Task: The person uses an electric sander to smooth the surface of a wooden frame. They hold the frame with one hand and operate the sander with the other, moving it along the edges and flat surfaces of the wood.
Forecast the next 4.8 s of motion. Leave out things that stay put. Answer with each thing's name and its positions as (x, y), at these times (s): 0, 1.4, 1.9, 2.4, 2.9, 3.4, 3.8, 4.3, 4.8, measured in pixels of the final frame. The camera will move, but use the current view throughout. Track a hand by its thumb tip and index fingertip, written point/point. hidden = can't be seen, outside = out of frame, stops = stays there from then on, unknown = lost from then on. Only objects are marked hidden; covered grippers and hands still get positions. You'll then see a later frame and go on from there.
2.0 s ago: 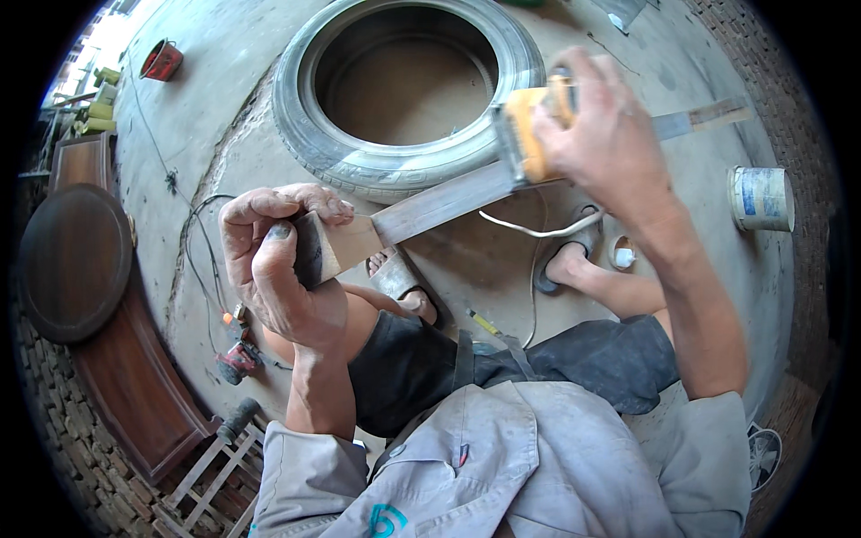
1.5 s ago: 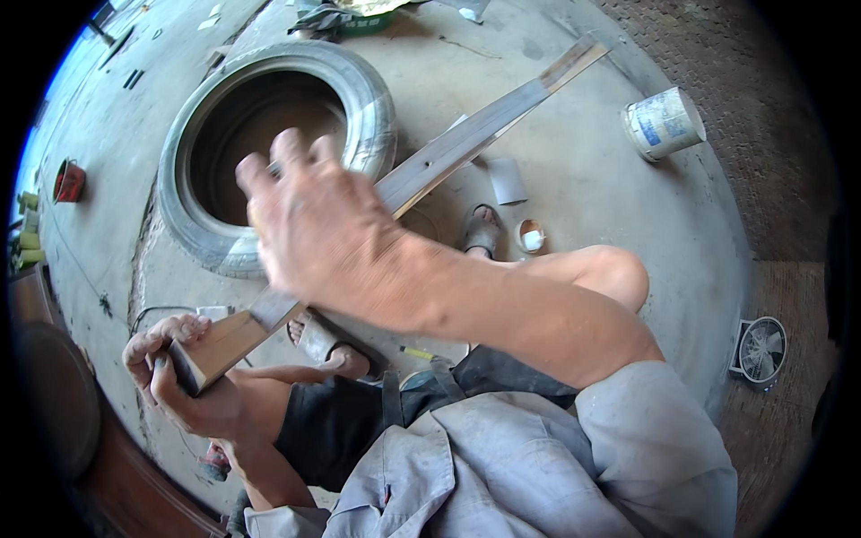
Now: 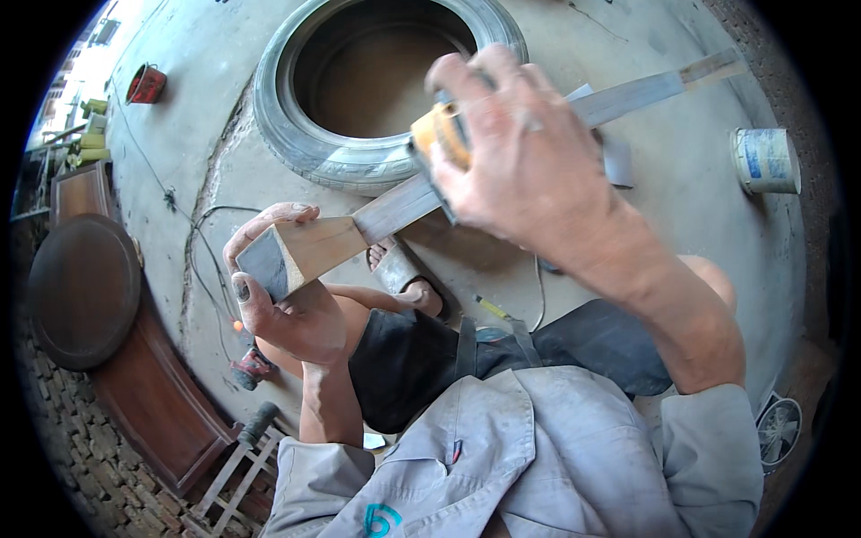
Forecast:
curved wooden frame: (428, 195) (380, 208) (370, 211) (358, 220) (335, 238) (321, 246) (340, 238) (338, 237) (520, 137)
yellow electric palm sander: (441, 145) (469, 190) (476, 184) (473, 206) (430, 234) (415, 233) (448, 223) (415, 234) (387, 271)
left hand: (237, 283)/(271, 222) (260, 272)/(291, 224) (267, 267)/(294, 220) (267, 264)/(293, 219) (269, 264)/(296, 217) (271, 265)/(301, 215) (272, 267)/(304, 219) (265, 273)/(299, 219) (251, 288)/(288, 231)
right hand: (451, 137)/(451, 81) (525, 209)/(477, 177) (529, 193)/(490, 170) (536, 228)/(481, 202) (490, 247)/(445, 235) (482, 252)/(431, 233) (514, 244)/(461, 221) (476, 249)/(424, 233) (429, 258)/(398, 234)

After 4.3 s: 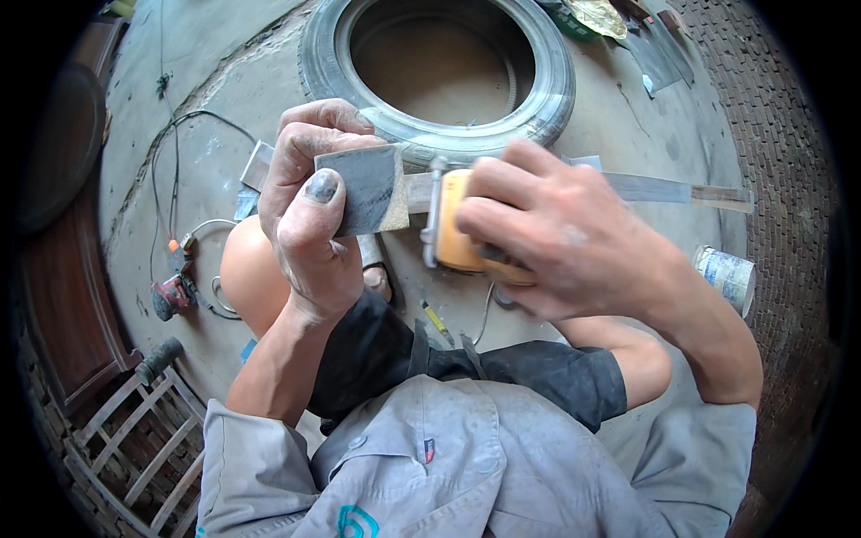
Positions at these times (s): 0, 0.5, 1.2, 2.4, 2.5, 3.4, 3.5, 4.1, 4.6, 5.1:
curved wooden frame: (420, 192) (586, 186) (593, 189) (537, 188) (512, 192) (549, 187) (549, 188) (557, 187) (541, 182) (567, 178)
yellow electric palm sander: (464, 223) (427, 247) (640, 168) (588, 139) (559, 126) (612, 154) (607, 146) (623, 163) (597, 137) (640, 159)
left hand: (319, 191)/(373, 152) (281, 201)/(343, 159) (277, 198)/(339, 149) (268, 189)/(319, 138) (269, 186)/(320, 139) (266, 184)/(323, 138) (271, 182)/(326, 137) (264, 184)/(322, 140) (243, 189)/(295, 151) (247, 194)/(288, 147)
right hand: (508, 261)/(484, 227) (465, 252)/(456, 217) (659, 156)/(683, 137) (602, 127)/(630, 106) (571, 121)/(599, 98) (635, 134)/(657, 129) (628, 138)/(653, 128) (651, 139)/(672, 138) (610, 133)/(637, 112) (657, 149)/(677, 137)

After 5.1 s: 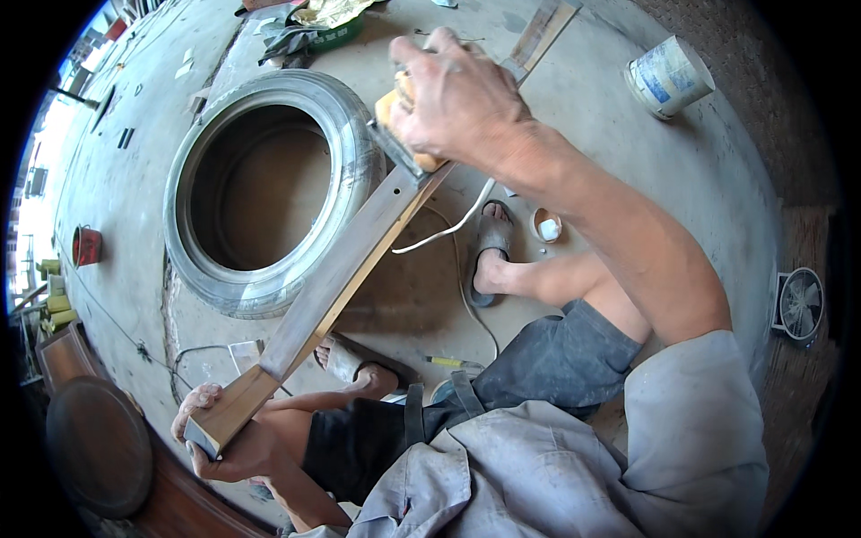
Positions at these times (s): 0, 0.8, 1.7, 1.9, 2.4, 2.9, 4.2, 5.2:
curved wooden frame: (383, 208) (379, 220) (346, 260) (319, 299) (286, 349) (305, 335) (380, 226) (380, 226)
yellow electric palm sander: (404, 128) (458, 97) (375, 175) (309, 241) (311, 274) (327, 286) (433, 216) (428, 223)
left hand: (198, 445)/(195, 406) (380, 301)/(348, 253) (370, 321)/(334, 286) (376, 363)/(355, 345) (205, 374)/(197, 355) (206, 381)/(207, 369) (170, 442)/(172, 411) (225, 406)/(189, 384)
right hand: (403, 100)/(414, 61) (446, 60)/(457, 30) (364, 147)/(365, 100) (293, 216)/(286, 171) (308, 258)/(270, 216) (308, 266)/(271, 206) (426, 194)/(430, 174) (418, 196)/(423, 186)

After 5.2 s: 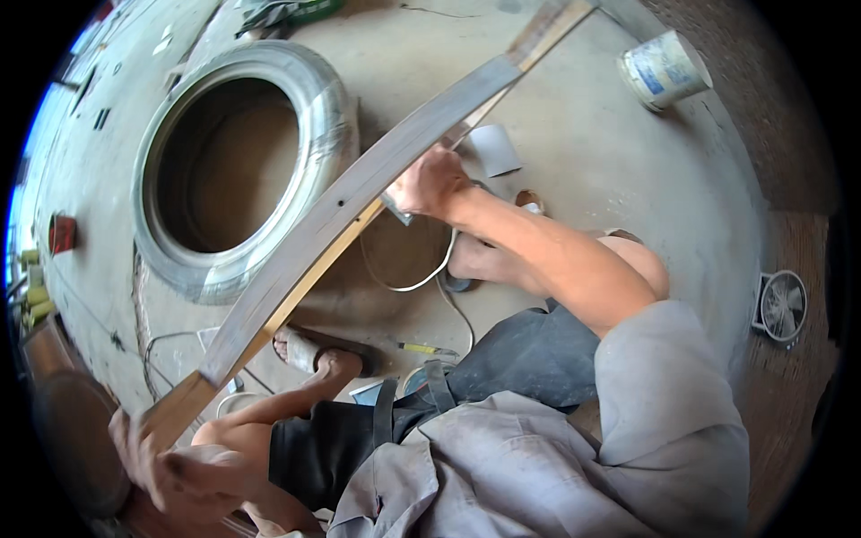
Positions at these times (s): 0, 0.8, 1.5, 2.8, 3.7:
yellow electric palm sander: (401, 202) (450, 152) (456, 154) (422, 181) (451, 149)
left hand: (177, 410)/(138, 387) (321, 263)/(291, 243) (319, 263)/(291, 240) (318, 263)/(289, 237) (320, 261)/(290, 231)
right hand: (391, 173)/(397, 162) (443, 120)/(450, 105) (454, 129)/(455, 115) (412, 153)/(417, 142) (439, 115)/(444, 93)

